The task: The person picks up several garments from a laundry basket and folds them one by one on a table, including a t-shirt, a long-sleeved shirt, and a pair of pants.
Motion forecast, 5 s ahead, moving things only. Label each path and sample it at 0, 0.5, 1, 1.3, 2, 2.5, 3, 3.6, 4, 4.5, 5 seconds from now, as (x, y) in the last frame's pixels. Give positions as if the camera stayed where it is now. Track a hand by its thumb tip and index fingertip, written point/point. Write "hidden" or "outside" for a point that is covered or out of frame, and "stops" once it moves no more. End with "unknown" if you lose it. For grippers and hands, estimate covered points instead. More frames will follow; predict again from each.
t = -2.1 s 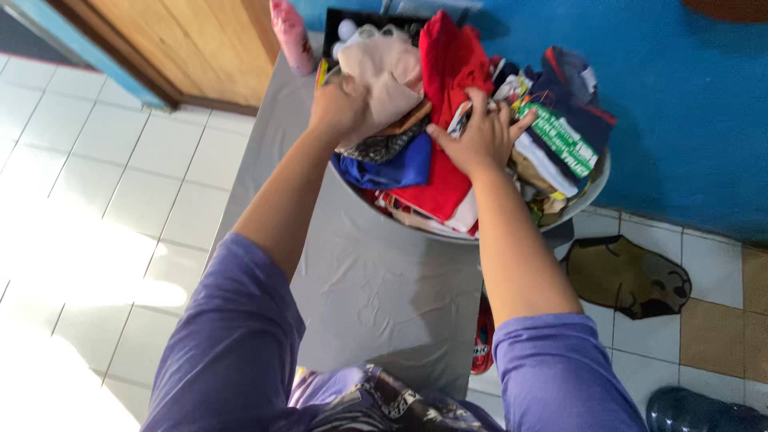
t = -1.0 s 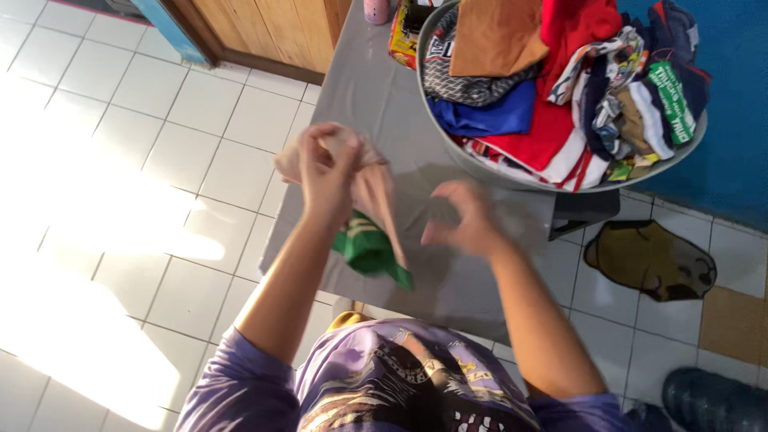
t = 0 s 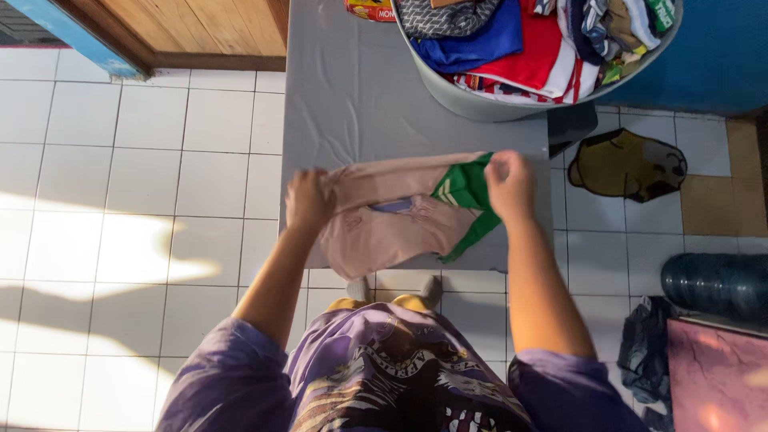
pink t-shirt with green sleeves: (402, 210) (396, 212) (397, 211) (401, 210) (422, 231) (468, 211) (434, 177) (382, 87) (394, 163) (395, 169) (400, 194)
left hand: (332, 187)/(324, 174) (344, 220)/(343, 204) (327, 220)/(329, 215) (337, 221)/(333, 219) (421, 197)/(439, 168) (417, 210)/(420, 195) (302, 165)/(310, 149) (227, 65)/(231, 45) (320, 254)/(321, 238) (320, 242)/(297, 230) (318, 255)/(321, 254)
right hand: (489, 166)/(497, 159) (454, 244)/(466, 214) (462, 237)/(470, 202) (466, 232)/(472, 199) (436, 217)/(419, 205) (551, 154)/(527, 159) (624, 139)/(603, 136) (567, 91)/(553, 87) (483, 233)/(475, 230) (480, 225)/(493, 210) (499, 246)/(491, 243)

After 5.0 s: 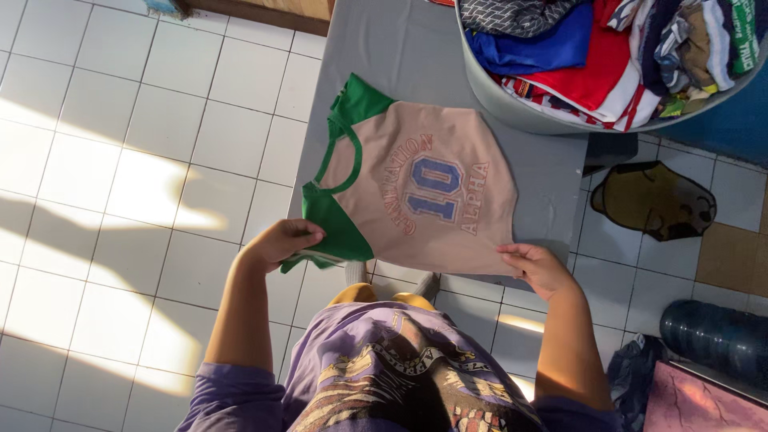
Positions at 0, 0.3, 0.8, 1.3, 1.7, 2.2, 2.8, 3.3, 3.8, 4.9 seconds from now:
pink t-shirt with green sleeves: (414, 186) (413, 212) (414, 159) (415, 160) (415, 185) (415, 201) (404, 179) (410, 189) (416, 166) (421, 181)
left hand: (318, 235)/(321, 235) (268, 229)/(271, 222) (339, 125)/(328, 95) (328, 188)/(322, 177) (297, 146)/(298, 149) (335, 182)/(344, 180) (266, 188)/(279, 186) (297, 234)/(288, 217) (308, 196)/(299, 185) (325, 211)/(330, 191)
right hand: (507, 258)/(499, 253) (617, 256)/(592, 259) (515, 196)/(528, 184) (477, 243)/(480, 241) (559, 227)/(552, 204) (517, 202)/(515, 192) (538, 235)/(543, 211) (514, 256)/(509, 256) (495, 235)/(504, 233) (428, 218)/(429, 203)

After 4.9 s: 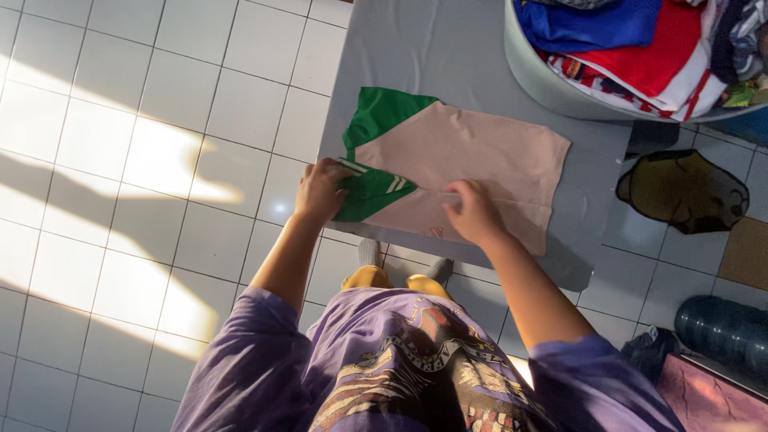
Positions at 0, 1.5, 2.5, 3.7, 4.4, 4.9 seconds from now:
pink t-shirt with green sleeves: (444, 168) (445, 181) (444, 180) (441, 176) (445, 188) (445, 194)
left hand: (343, 196)/(349, 175) (369, 125)/(381, 146) (345, 93)/(366, 115) (349, 185)/(332, 175) (384, 113)/(368, 84) (401, 95)/(385, 91)
right hand: (448, 208)/(451, 191) (528, 176)/(540, 156) (522, 182)/(533, 153) (509, 237)/(534, 223) (535, 172)/(562, 146) (538, 173)/(556, 166)

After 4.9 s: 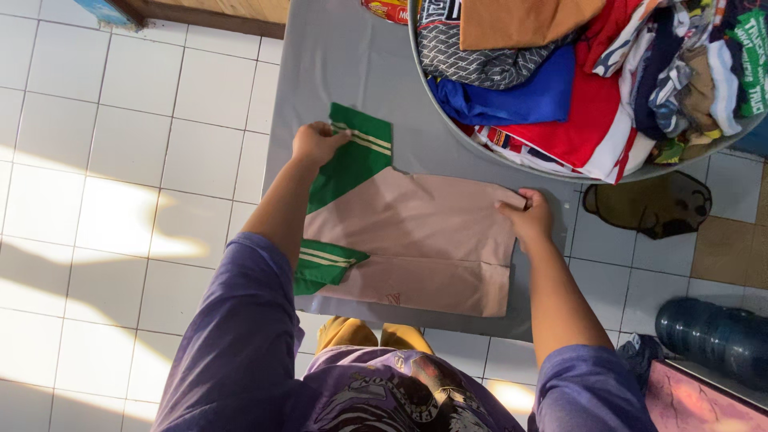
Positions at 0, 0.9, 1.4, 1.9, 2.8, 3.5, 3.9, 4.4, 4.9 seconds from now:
pink t-shirt with green sleeves: (408, 234) (396, 245) (398, 245) (396, 243) (348, 250) (345, 248) (364, 258) (375, 192) (358, 88)
left hand: (350, 140)/(334, 136) (300, 289)/(301, 268) (301, 269)/(306, 258) (308, 261)/(310, 255) (352, 251)/(351, 234) (386, 267)/(375, 234) (339, 267)/(329, 234) (321, 166)/(361, 150) (293, 84)/(335, 82)
right hand: (499, 203)/(516, 194) (505, 279)/(508, 268) (491, 264)/(494, 258) (477, 256)/(491, 268) (421, 280)/(409, 258) (392, 257)/(399, 246) (409, 262)/(405, 252) (362, 249)/(346, 224) (382, 190)/(372, 152)

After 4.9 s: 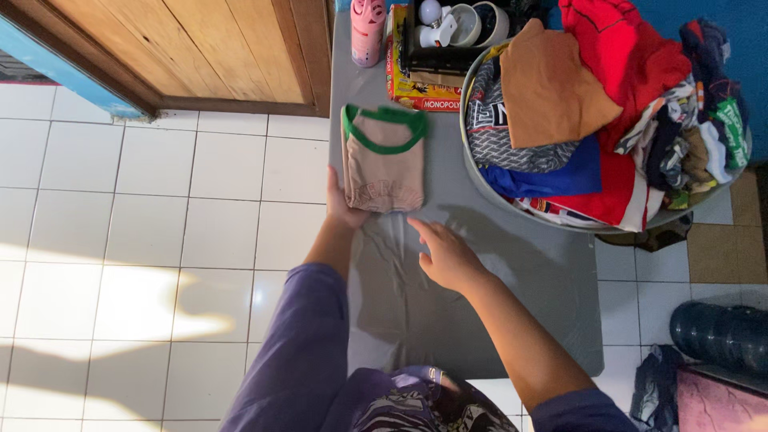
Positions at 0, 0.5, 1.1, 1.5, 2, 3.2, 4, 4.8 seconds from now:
navy shirt with long orange sleeves: (724, 102) (724, 102) (724, 102) (724, 102) (652, 101) (742, 214) (447, 315) (526, 302)
left hand: (329, 165)/(363, 156) (353, 206)/(340, 203) (435, 220)/(432, 212) (539, 205)/(537, 198) (612, 195)/(612, 187) (514, 223)/(504, 176) (440, 277)/(456, 271) (346, 263)/(359, 259)
right hand: (425, 255)/(412, 222) (433, 282)/(427, 262) (489, 267)/(488, 250) (609, 211)/(606, 205) (677, 94)/(678, 85) outside (464, 290)/(461, 288) (720, 243)/(705, 241)

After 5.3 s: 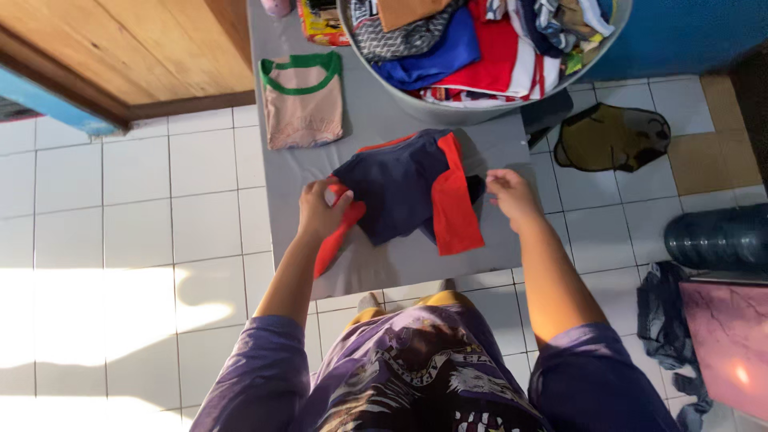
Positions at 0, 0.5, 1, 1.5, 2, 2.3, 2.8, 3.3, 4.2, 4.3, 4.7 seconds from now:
navy shirt with long orange sleeves: (396, 192) (412, 174) stops
gray laundry basket of clothes: (484, 38) (484, 38) outside outside outside outside outside stops
left hand: (350, 198)/(342, 188) (415, 122)/(393, 131) (438, 120)/(438, 121) (422, 131)/(422, 128) (417, 126)/(416, 125) (421, 127)/(418, 125) (424, 125)/(421, 122) stops
right hand: (489, 181)/(488, 174) (598, 81)/(590, 91) (591, 59)/(588, 58) (575, 66)/(566, 61) (563, 67)/(555, 64) (569, 63)/(560, 59) stops

